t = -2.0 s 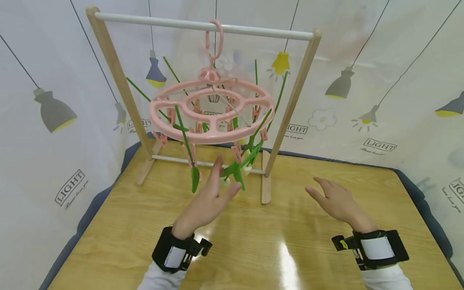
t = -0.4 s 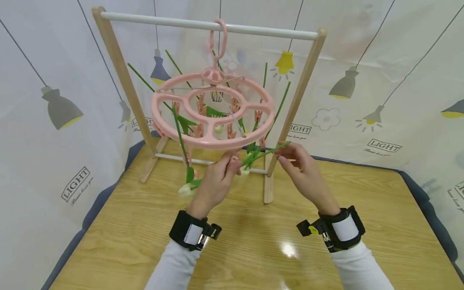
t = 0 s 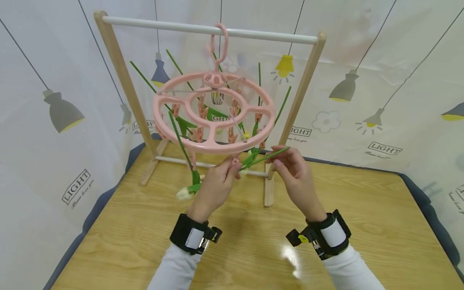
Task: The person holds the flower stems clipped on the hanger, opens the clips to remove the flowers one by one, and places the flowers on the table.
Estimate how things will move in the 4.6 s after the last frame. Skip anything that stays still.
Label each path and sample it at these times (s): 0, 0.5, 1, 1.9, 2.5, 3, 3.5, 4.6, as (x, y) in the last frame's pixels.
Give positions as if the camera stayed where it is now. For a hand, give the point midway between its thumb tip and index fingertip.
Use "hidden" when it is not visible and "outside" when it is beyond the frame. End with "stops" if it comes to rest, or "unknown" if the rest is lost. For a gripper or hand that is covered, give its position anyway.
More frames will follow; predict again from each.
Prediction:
white artificial tulip: (240, 169) (242, 168) (239, 170) (242, 179) (266, 178) (291, 180) (309, 178) (337, 201)
left hand: (242, 157) (243, 157) (239, 158) (234, 159) (227, 156) (221, 157) (213, 155) (201, 154)
right hand: (272, 155) (270, 152) (262, 151) (264, 150) (281, 142) (301, 138) (314, 137) (333, 157)

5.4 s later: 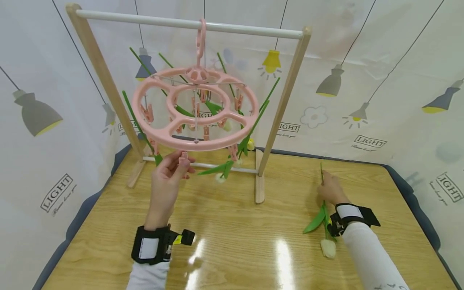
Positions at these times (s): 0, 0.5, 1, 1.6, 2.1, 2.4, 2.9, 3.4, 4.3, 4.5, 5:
white artificial tulip: (324, 209) (323, 213) (320, 216) (311, 229) stops
white artificial tulip: (231, 161) (231, 161) (231, 161) (231, 161) (231, 161) (236, 158) (237, 156) (242, 154) (236, 162) (232, 164) (225, 166)
left hand: (192, 155) (191, 156) (190, 156) (188, 155) (190, 154) (192, 158) (204, 164) (213, 168) (224, 169) (224, 166) (222, 159)
right hand: (319, 176) (314, 182) (312, 185) (299, 177) (258, 148) (250, 132) (249, 132) (250, 131) (245, 140) (241, 142) (235, 150)

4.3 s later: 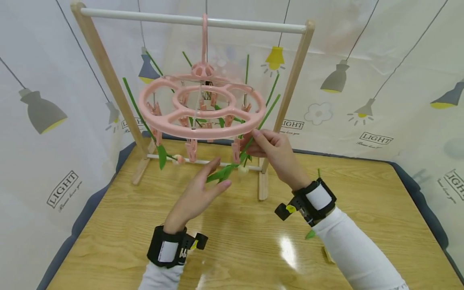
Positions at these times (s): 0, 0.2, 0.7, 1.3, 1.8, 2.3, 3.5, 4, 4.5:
white artificial tulip: (238, 159) (233, 160) (227, 163) (225, 161) (225, 162) (227, 162) (223, 165) (220, 175) (242, 178)
left hand: (227, 166) (227, 164) (225, 157) (225, 150) (225, 151) (227, 153) (222, 156) (219, 156) (209, 148)
right hand: (248, 137) (244, 140) (238, 147) (238, 149) (243, 144) (253, 135) (251, 135) (256, 133) (272, 129)

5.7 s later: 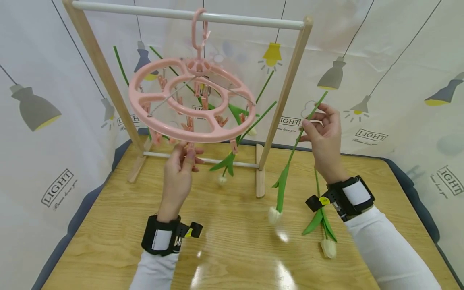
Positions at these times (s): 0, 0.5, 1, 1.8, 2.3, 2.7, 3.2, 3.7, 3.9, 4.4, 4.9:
white artificial tulip: (287, 166) (308, 165) (331, 165) (352, 176) (345, 194) (341, 205) (337, 212) (332, 216) stops
right hand: (306, 114) (320, 114) (336, 113) (346, 127) (333, 146) (326, 159) (322, 170) (316, 175) (315, 176) (317, 172) (300, 156)

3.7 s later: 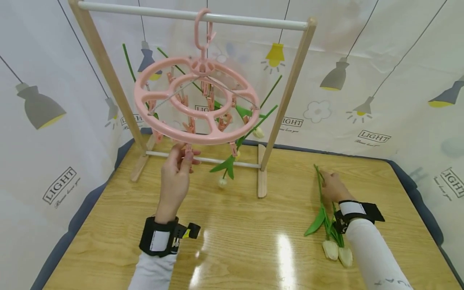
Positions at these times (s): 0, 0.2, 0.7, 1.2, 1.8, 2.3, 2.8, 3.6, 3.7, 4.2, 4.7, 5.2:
white artificial tulip: (334, 217) (334, 217) (340, 210) stops
white artificial tulip: (233, 157) (233, 157) (233, 157) (233, 157) (233, 157) (233, 157) (245, 153) (243, 157) (240, 160) (232, 164) (223, 166) (225, 157)
left hand: (195, 146) (195, 146) (196, 144) (198, 142) (197, 140) (198, 139) (204, 142) (220, 154) (219, 151) (224, 152) stops
right hand: (318, 176) (317, 177) (319, 173) (302, 156) (266, 148) (254, 131) (248, 134) (245, 142) (244, 144) (233, 149) (225, 151) (236, 149)

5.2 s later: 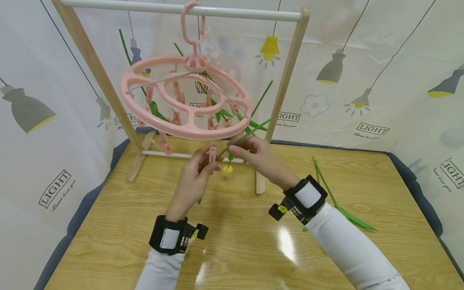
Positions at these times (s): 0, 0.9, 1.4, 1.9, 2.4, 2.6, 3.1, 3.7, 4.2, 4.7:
white artificial tulip: (219, 156) (221, 160) (218, 160) (216, 164) (215, 166) (215, 167) (217, 178) (227, 182) (242, 178) (272, 170)
left hand: (218, 153) (219, 151) (215, 150) (217, 151) (218, 154) (217, 155) (216, 156) (210, 154) (206, 152) (204, 151)
right hand: (232, 147) (250, 131) (245, 131) (243, 135) (241, 135) (241, 135) (242, 135) (243, 137) (253, 133) (281, 123)

